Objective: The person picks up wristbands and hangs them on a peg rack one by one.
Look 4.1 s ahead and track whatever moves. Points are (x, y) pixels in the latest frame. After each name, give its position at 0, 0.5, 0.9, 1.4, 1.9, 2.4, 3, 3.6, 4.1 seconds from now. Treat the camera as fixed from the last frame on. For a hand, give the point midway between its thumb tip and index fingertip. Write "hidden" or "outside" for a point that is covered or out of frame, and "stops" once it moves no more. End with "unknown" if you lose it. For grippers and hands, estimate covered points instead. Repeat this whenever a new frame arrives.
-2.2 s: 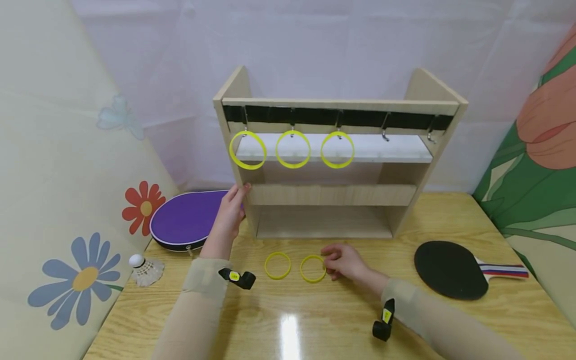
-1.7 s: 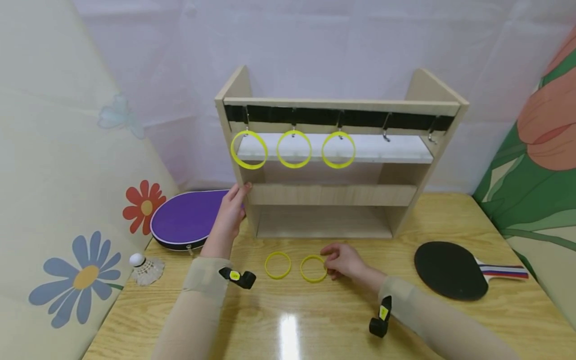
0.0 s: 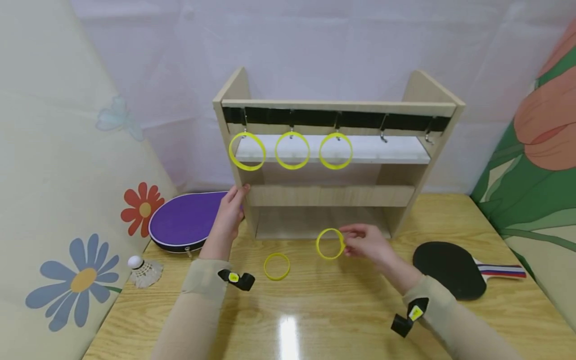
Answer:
yellow wristband: (330, 244) (342, 229) (354, 219) (370, 202) (381, 185) (388, 165) (389, 149) (383, 152) (382, 153)
right hand: (322, 234) (336, 222) (346, 214) (360, 201) (370, 184) (378, 164) (380, 154) (373, 159) (371, 159)

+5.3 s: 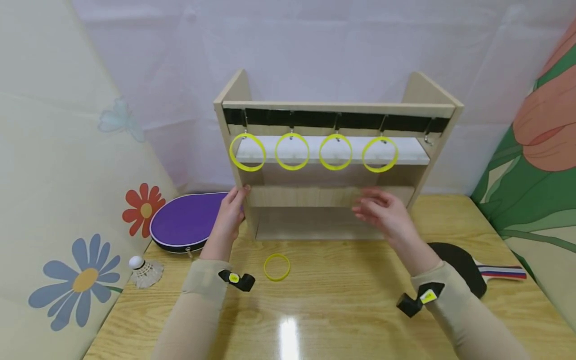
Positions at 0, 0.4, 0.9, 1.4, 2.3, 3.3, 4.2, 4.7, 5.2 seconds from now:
yellow wristband: (277, 267) (277, 267) (277, 267) (277, 267) (277, 267) (277, 267) (280, 267) (293, 246) (314, 230)
right hand: (342, 196) (322, 213) (297, 235) (285, 250) (271, 262) (268, 262) (275, 255) (287, 238) (308, 223)

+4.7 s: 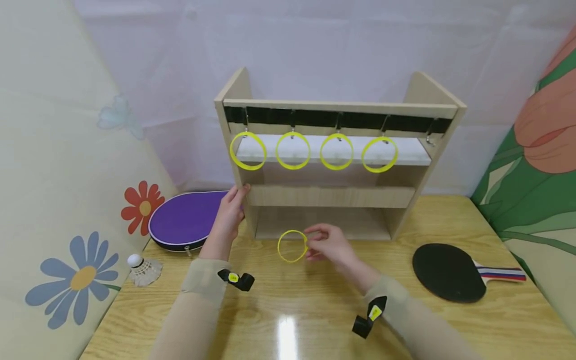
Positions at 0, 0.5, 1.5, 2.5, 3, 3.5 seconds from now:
yellow wristband: (292, 246) (314, 230) (360, 200) (424, 157) (432, 154) (426, 158)
right hand: (287, 237) (308, 223) (355, 198) (416, 161) (423, 160) (415, 165)

